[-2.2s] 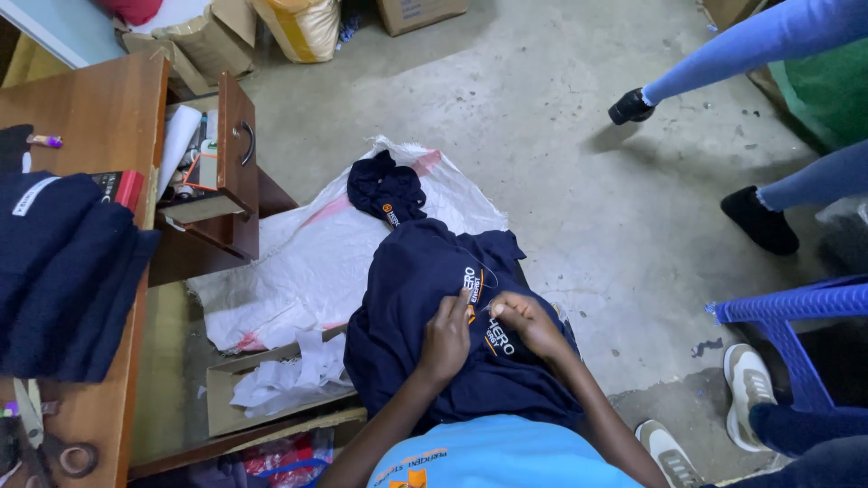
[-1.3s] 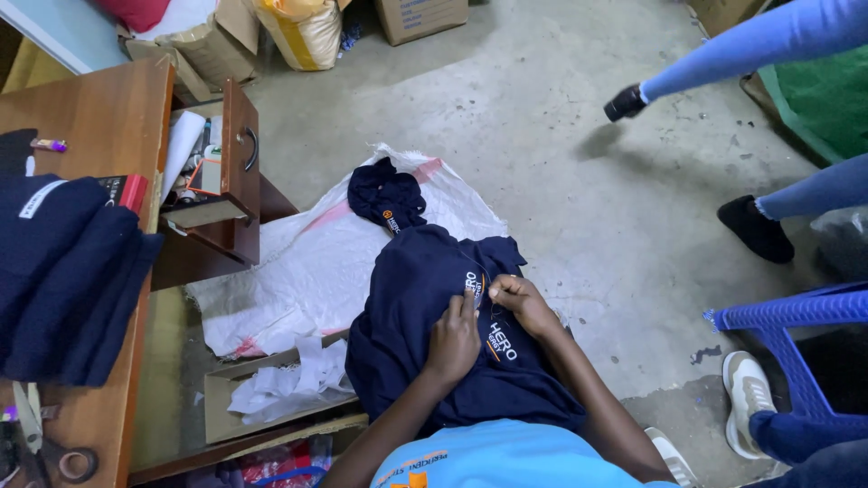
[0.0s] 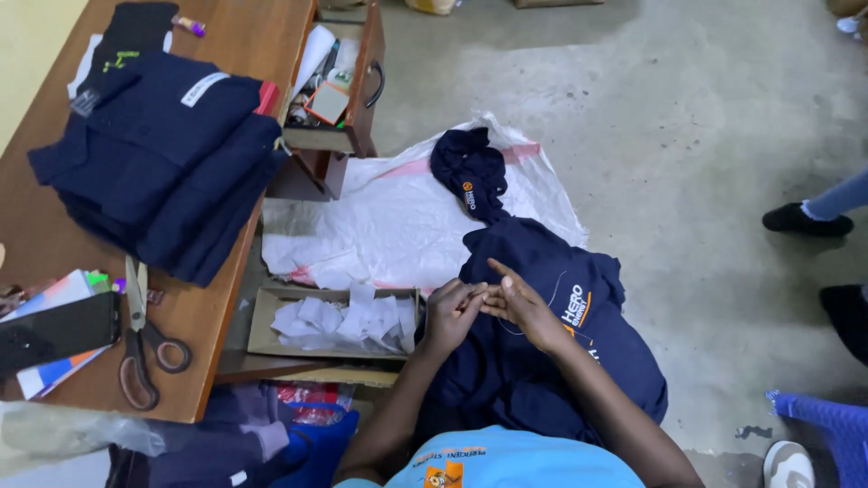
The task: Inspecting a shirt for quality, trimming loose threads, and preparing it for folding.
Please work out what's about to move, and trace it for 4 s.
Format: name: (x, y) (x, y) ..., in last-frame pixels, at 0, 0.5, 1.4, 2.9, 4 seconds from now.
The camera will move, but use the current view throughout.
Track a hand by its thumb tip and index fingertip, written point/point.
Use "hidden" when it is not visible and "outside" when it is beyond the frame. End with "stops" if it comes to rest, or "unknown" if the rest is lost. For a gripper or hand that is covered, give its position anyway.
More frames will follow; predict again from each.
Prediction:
navy shirt with HERO ENERGY logo: (542, 329) (542, 329) (536, 327) (580, 344) (585, 348)
left hand: (485, 293)/(485, 284) (348, 282)/(349, 273) (499, 271)/(502, 245) (564, 362)/(570, 330) (568, 362)/(580, 332)
right hand: (504, 280)/(489, 262) (556, 283)/(530, 266) (568, 293)/(570, 302) (605, 321)/(595, 340) (606, 320)/(594, 348)

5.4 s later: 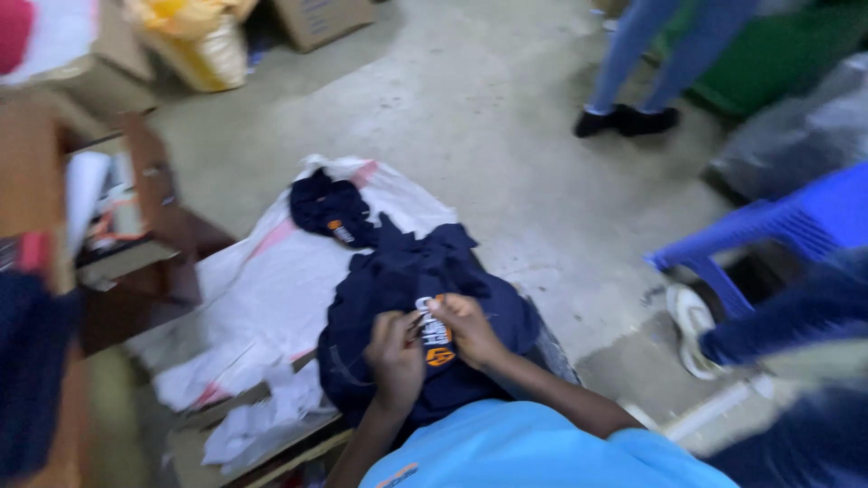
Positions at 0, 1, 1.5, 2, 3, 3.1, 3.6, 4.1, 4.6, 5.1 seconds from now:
left hand: (410, 324)/(419, 315) (424, 339)/(413, 319) (417, 342)/(406, 319) (412, 342)/(401, 318) (417, 339)/(414, 311) (408, 333)/(409, 308) (408, 332)/(414, 308) stops

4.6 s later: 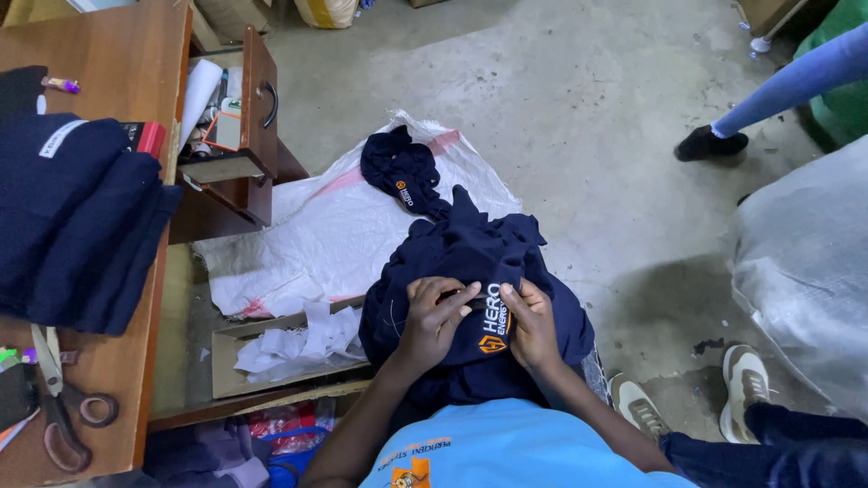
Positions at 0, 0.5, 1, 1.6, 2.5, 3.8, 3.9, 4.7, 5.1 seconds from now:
small thread snips: (461, 294) (462, 294) (461, 293) (464, 295) (477, 303) (482, 297) (482, 296) (411, 293) (484, 309)
left hand: (467, 306)/(479, 281) (468, 306)/(481, 283) (466, 306)/(481, 285) (469, 300)/(482, 285) (477, 313)/(481, 288) (481, 304)/(483, 284) (480, 302)/(483, 285) (422, 277)/(426, 256) (485, 322)/(485, 287)
right hand: (502, 284)/(497, 293) (500, 285)/(501, 294) (501, 286)/(502, 296) (496, 286)/(497, 298) (514, 283)/(509, 298) (509, 289)/(523, 321) (509, 290)/(523, 322) (521, 268)/(517, 290) (522, 271)/(525, 298)

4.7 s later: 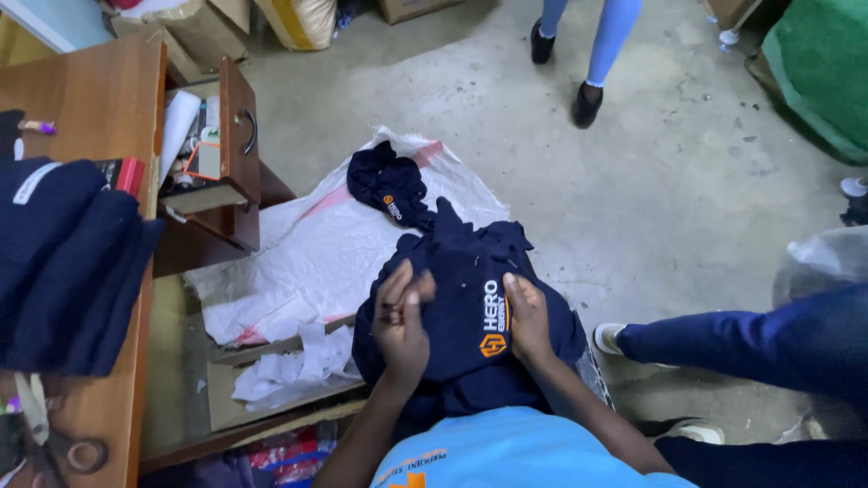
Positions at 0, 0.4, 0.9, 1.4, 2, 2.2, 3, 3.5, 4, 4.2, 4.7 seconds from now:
small thread snips: (399, 310) (474, 319) (481, 323) stops
left hand: (409, 293)/(411, 272) (476, 332)/(473, 298) (479, 333)/(476, 305) (483, 332)/(478, 304) (484, 330)/(487, 304) (479, 326)/(477, 298) (483, 333)/(485, 306) (481, 332)/(486, 306) (480, 333)/(486, 306) (482, 331)/(488, 305) (476, 327)/(482, 303)

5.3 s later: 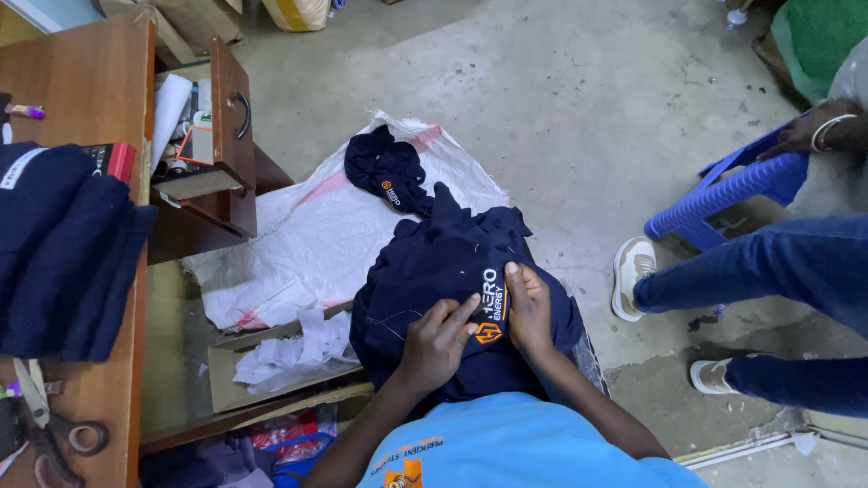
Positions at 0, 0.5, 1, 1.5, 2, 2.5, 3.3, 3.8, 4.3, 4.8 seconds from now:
left hand: (474, 325)/(479, 297) (475, 329)/(480, 302) (477, 329)/(484, 302) (475, 322)/(487, 301) (477, 321)/(485, 299) (472, 339)/(471, 313) (470, 324)/(473, 304) (497, 386)/(513, 383) (487, 392)/(521, 382) (427, 294)/(448, 257)
right hand: (512, 264)/(510, 291) (508, 265)/(505, 293) (507, 266)/(502, 291) (507, 267)/(501, 289) (503, 268)/(498, 289) (496, 285)/(486, 304) (503, 286)/(500, 312) (509, 280)/(491, 264) (515, 267)/(489, 275) (512, 276)/(486, 267)

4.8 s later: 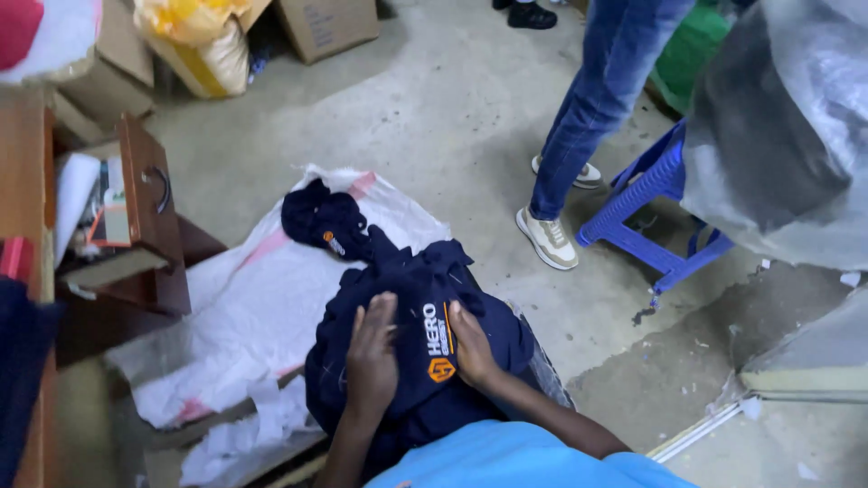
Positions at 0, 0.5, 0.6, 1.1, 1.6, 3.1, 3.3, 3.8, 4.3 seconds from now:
navy shirt with HERO ENERGY logo: (418, 339) (419, 340) (416, 340) (414, 348) (410, 343) (401, 346) (402, 349) (407, 355) (408, 358)
left hand: (378, 340)/(392, 300) (414, 382)/(428, 351) (428, 372)/(451, 350) (365, 329)/(357, 299) (422, 353)/(400, 322) outside outside outside outside
right hand: (457, 308)/(433, 303) (455, 302)/(431, 310) (457, 308)/(440, 302) (454, 301)/(425, 311) (450, 303)/(435, 329) (440, 323)/(441, 290) (443, 326)/(445, 289) (443, 328)/(441, 294) (440, 332)/(440, 303)

